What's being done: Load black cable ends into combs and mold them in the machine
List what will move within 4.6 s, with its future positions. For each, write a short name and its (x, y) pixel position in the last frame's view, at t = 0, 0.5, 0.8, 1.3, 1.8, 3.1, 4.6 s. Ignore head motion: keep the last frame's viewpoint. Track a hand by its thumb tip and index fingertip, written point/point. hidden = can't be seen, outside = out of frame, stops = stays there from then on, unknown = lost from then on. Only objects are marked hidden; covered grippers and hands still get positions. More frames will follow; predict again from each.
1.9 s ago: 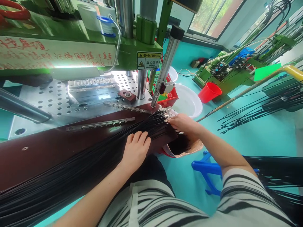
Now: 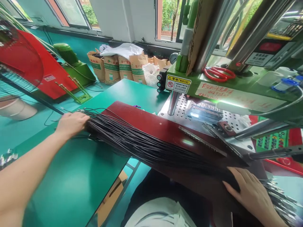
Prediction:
large bundle of black cables: (140, 145) (142, 140) (159, 147) (160, 147) (169, 150) hidden hidden
small bunch of black cables: hidden hidden hidden hidden hidden (293, 194) outside
right hand: (226, 180)/(228, 169) (241, 182)/(238, 178) (248, 186)/(248, 186) (246, 197)/(236, 185) (240, 193)/(239, 192) outside outside

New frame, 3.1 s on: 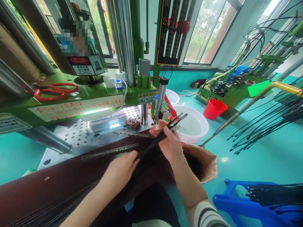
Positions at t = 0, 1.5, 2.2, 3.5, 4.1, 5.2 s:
small bunch of black cables: (152, 145) (162, 135) (164, 132) (170, 137) (173, 144) (167, 168)
left hand: (136, 160)/(136, 161) (166, 136)/(162, 139) (166, 129)/(162, 134) (170, 132)/(166, 142) (175, 143)/(173, 153) (174, 159)/(171, 164)
right hand: (164, 127)/(159, 122) (185, 119)/(178, 117) (174, 123)/(167, 123) (176, 132)/(170, 132) (178, 136)/(174, 135) (159, 143)/(151, 144)

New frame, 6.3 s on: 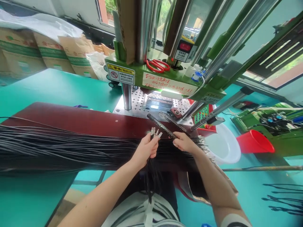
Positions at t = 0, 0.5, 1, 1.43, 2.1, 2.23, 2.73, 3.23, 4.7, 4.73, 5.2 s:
metal comb bar: (162, 127) (173, 127) (174, 126) (172, 127) (171, 125) (170, 126) (167, 126) (169, 126) (167, 127) stops
small bunch of black cables: (151, 154) (165, 156) (167, 155) (167, 155) (165, 155) (165, 155) (163, 155) (164, 153) stops
left hand: (160, 136)/(158, 139) (178, 140)/(172, 142) (172, 132)/(168, 135) (177, 136)/(172, 140) (167, 123)/(163, 127) (174, 129)/(168, 132) (173, 131)/(167, 133) (169, 127)/(166, 132) (161, 123)/(159, 128) (159, 121)/(158, 127) (162, 121)/(155, 130)
right hand: (174, 140)/(169, 138) (181, 134)/(175, 130) (182, 134)/(178, 128) (181, 136)/(177, 129) (180, 136)/(176, 129) (179, 136)/(175, 130) (176, 137)/(173, 130) (178, 136)/(175, 130) (175, 138)/(171, 132) stops

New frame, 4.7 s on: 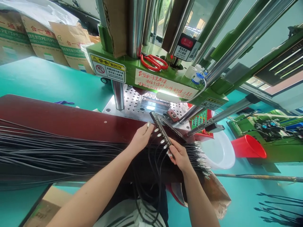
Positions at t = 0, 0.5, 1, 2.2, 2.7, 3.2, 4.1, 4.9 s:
metal comb bar: (162, 131) (161, 133) (165, 131) (164, 107) (159, 107) (158, 105) (157, 105) hidden
small bunch of black cables: (153, 161) (153, 162) (158, 163) (158, 129) (156, 131) (158, 129) stops
left hand: (153, 126)/(151, 132) (156, 126)/(147, 136) (159, 130)/(152, 141) (164, 109)/(168, 110) (158, 103)/(158, 107) (148, 103)/(147, 99) (150, 103)/(151, 102) (157, 103)/(156, 105)
right hand: (170, 145)/(166, 137) (171, 146)/(167, 137) (181, 147)/(174, 135) unknown

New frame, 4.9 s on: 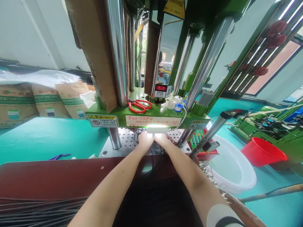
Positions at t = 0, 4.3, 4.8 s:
small bunch of black cables: (156, 159) (155, 169) (155, 169)
left hand: (151, 133)/(151, 134) outside outside
right hand: (149, 131)/(151, 129) (202, 214)/(204, 203) (202, 214)/(203, 204)

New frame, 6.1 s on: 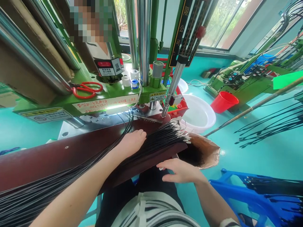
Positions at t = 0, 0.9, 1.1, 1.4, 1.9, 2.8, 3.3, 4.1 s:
metal comb bar: (149, 119) (149, 119) (149, 119) (149, 119) (149, 119) (144, 118) (155, 126) (155, 130)
small bunch of black cables: (149, 137) (156, 137) (154, 153) (141, 159) (145, 164) (142, 162) (141, 165) (150, 162)
left hand: (145, 137)/(142, 139) (137, 155)/(141, 151) (142, 184)/(145, 179) (145, 162)/(147, 166) (151, 151)/(154, 157) (145, 144)/(147, 144) (148, 145)/(145, 148) (160, 148)/(158, 151)
right hand: (164, 180)/(156, 167) (165, 115)/(155, 112) (148, 140)/(135, 146) (133, 161)/(122, 153) (133, 140)/(120, 141) (151, 122)/(148, 119) (165, 135)/(161, 134) (164, 143)/(160, 135)

